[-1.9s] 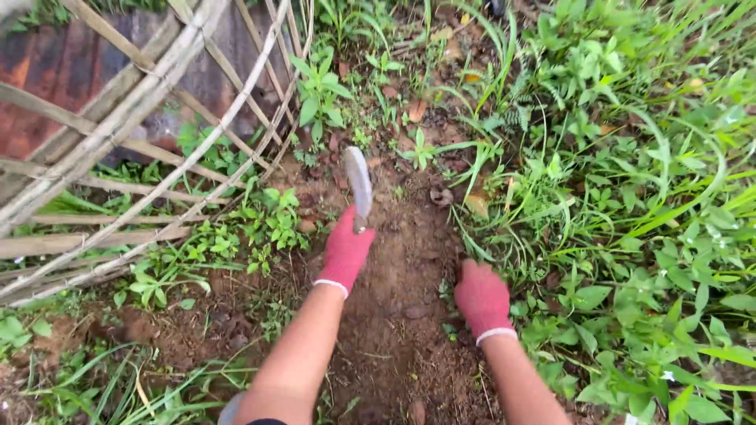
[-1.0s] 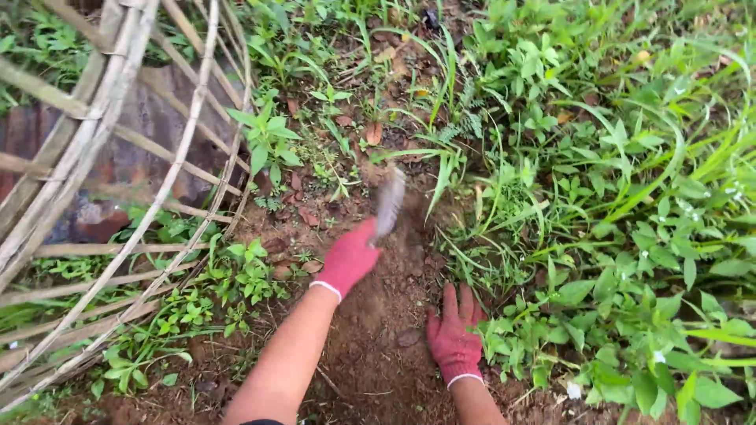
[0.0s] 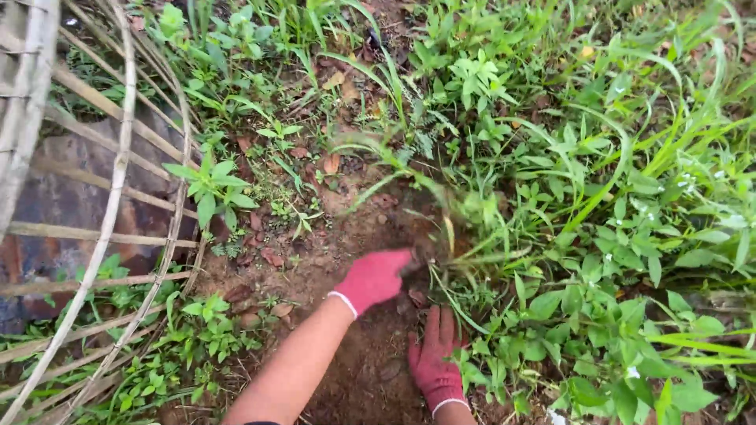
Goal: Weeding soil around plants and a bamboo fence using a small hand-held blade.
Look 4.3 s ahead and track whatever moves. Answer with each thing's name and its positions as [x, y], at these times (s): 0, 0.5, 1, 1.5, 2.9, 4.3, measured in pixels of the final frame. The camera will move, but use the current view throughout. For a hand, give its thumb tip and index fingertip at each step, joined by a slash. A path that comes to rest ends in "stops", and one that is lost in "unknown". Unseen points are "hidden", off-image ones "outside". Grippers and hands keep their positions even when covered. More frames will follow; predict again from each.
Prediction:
small curved metal blade: [417, 256] [342, 210] [290, 222] [340, 298] [336, 322] [270, 286]
left hand: [394, 276]/[411, 254] [351, 261]/[353, 241] [291, 277]/[284, 245] [316, 313]/[332, 281] [221, 408]/[200, 398] outside
right hand: [414, 336]/[438, 308] [414, 337]/[438, 308] [422, 338]/[447, 310] [426, 342]/[449, 313] [360, 364]/[369, 339] [265, 341]/[278, 322]

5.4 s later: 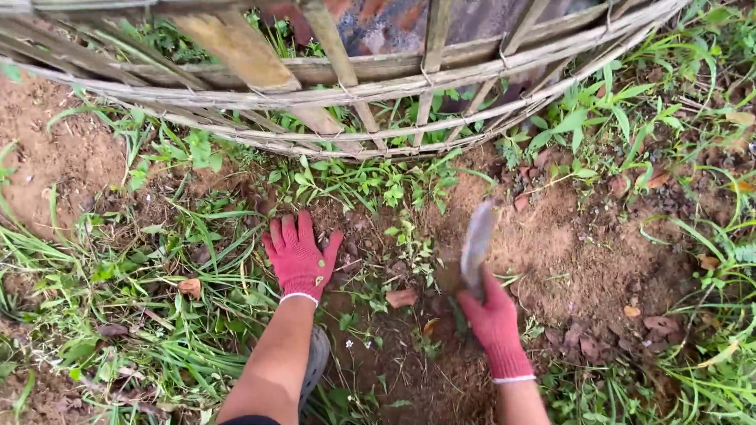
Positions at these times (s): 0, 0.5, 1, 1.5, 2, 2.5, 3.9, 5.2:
small curved metal blade: [476, 248] [422, 274] [445, 224] [437, 219] [405, 254] [490, 247] [465, 298] [239, 232]
left hand: [338, 235]/[300, 211] [338, 240]/[301, 215] [339, 241]/[302, 219] [342, 242]/[306, 218] [339, 232]/[305, 210] [336, 227]/[303, 206] [340, 251]/[317, 220] [221, 275]/[230, 255]
right hand: [453, 294]/[472, 257] [435, 311]/[440, 272] [426, 266]/[439, 235] [427, 253]/[442, 216] [421, 280]/[418, 244] [470, 299]/[491, 267] [455, 359]/[472, 318] [435, 99]/[423, 63]

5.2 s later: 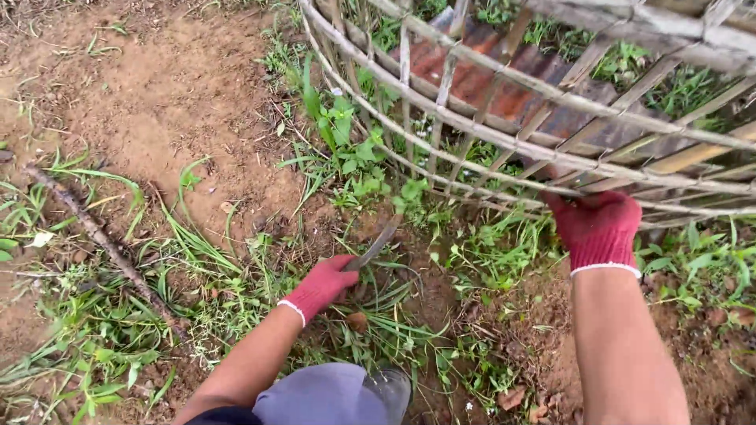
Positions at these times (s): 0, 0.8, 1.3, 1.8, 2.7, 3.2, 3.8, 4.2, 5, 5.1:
small curved metal blade: [376, 246] [390, 235] [433, 260] [429, 270] [417, 271] [455, 256] [475, 288] [506, 361] [484, 270] [502, 272]
left hand: [356, 277]/[360, 263] [378, 262]/[377, 241] [418, 287]/[425, 266] [421, 296]/[420, 270] [399, 307]/[396, 286] [446, 288]/[444, 260] [461, 319]/[463, 285] [479, 365]/[499, 346] [454, 310]/[459, 285] [476, 308]/[478, 285]
right hand: [598, 185]/[591, 155] [507, 270]/[506, 263] [539, 289]/[536, 281] [548, 304]/[543, 296] [493, 272]/[490, 242] [513, 314]/[508, 303] [557, 414]/[552, 399] [555, 413]/[553, 412] outside/[558, 410] [569, 424]/[569, 405]

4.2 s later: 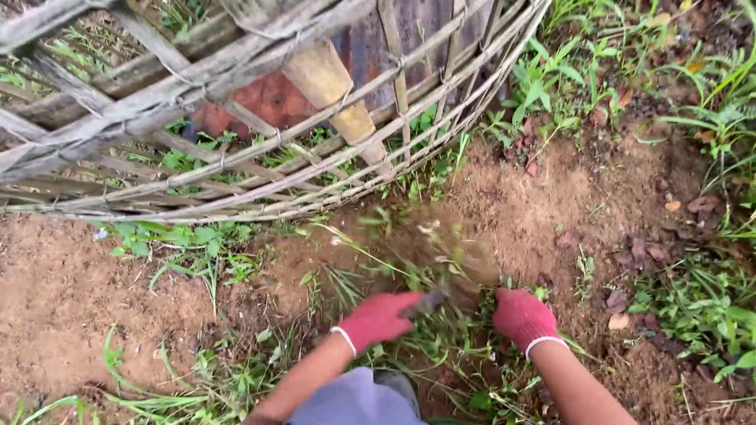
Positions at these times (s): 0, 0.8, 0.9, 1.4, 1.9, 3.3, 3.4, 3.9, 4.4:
small curved metal blade: [430, 302] [362, 244] [381, 232] [400, 248] [405, 260] [392, 235] [424, 251] [364, 253] [365, 227]
bunch of leafy green weeds: hidden hidden hidden hidden hidden [416, 168] [416, 168] [436, 153] [460, 268]
left hand: [407, 326]/[420, 293] [357, 299]/[354, 271] [378, 280]/[372, 256] [400, 282]/[389, 253] [410, 286]/[404, 252] [398, 284]/[387, 250] [409, 288]/[412, 251] [357, 305]/[352, 270] [352, 278]/[352, 241]
right hand: [504, 306]/[506, 304] [509, 319]/[506, 301] [511, 311]/[508, 292] [521, 300]/[521, 289] [511, 302]/[505, 291] [508, 304]/[505, 291] [500, 295]/[494, 269] [415, 208]/[398, 188] [446, 325]/[447, 314]

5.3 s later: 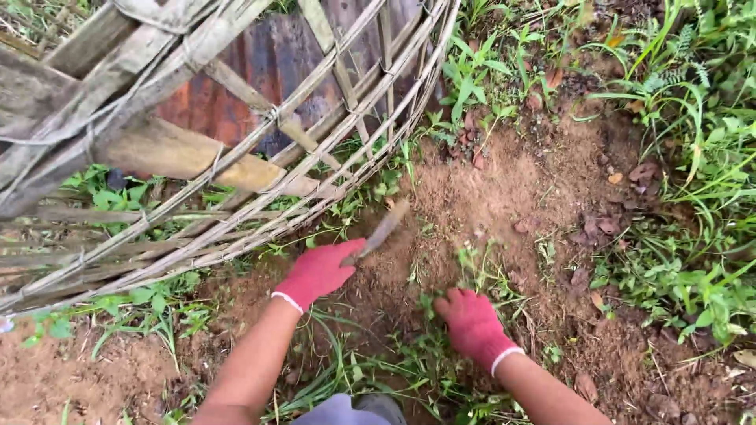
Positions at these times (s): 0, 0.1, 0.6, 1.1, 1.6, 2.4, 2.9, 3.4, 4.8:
small curved metal blade: [380, 233] [358, 206] [392, 228] [376, 245] [430, 294] [435, 241] [459, 326] [490, 211] [532, 316]
bunch of leafy green weeds: [439, 331] [437, 349] [442, 355] [458, 357] [471, 364] outside stops
left hand: [351, 262]/[358, 230] [352, 264]/[357, 231] [367, 277]/[372, 243] [348, 275]/[354, 240] [404, 301]/[420, 273] [409, 265]/[412, 235] [449, 374]/[440, 339] [516, 254]/[485, 230] [505, 351]/[514, 316]
right hand: [456, 322]/[439, 303] [460, 344]/[442, 321] [443, 355]/[438, 314] [458, 345]/[457, 311] [477, 329]/[477, 305] [538, 382]/[526, 353] [511, 306]/[507, 288] [584, 286]/[580, 278] outside/[616, 414]

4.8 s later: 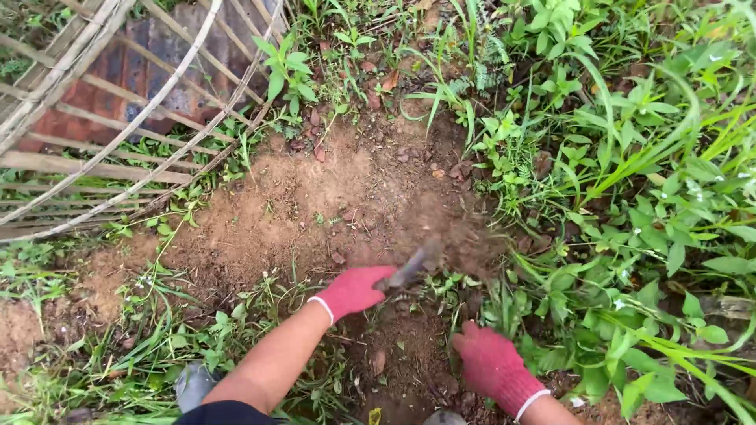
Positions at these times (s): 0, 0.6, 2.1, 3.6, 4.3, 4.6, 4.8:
small curved metal blade: [408, 268] [407, 336] [398, 303] [440, 234] [448, 260] [433, 237] [427, 239]
left hand: [379, 297]/[395, 269] [380, 354]/[399, 322] [369, 333]/[384, 300] [413, 265]/[434, 237] [421, 294]/[436, 265] [406, 276]/[416, 255] [402, 284]/[412, 251]
right hand: [471, 366]/[465, 349] [430, 260]/[430, 241] [494, 305]/[489, 297] [473, 280]/[484, 266] [491, 299]/[484, 282] [493, 308]/[488, 298] [493, 315]/[486, 302]

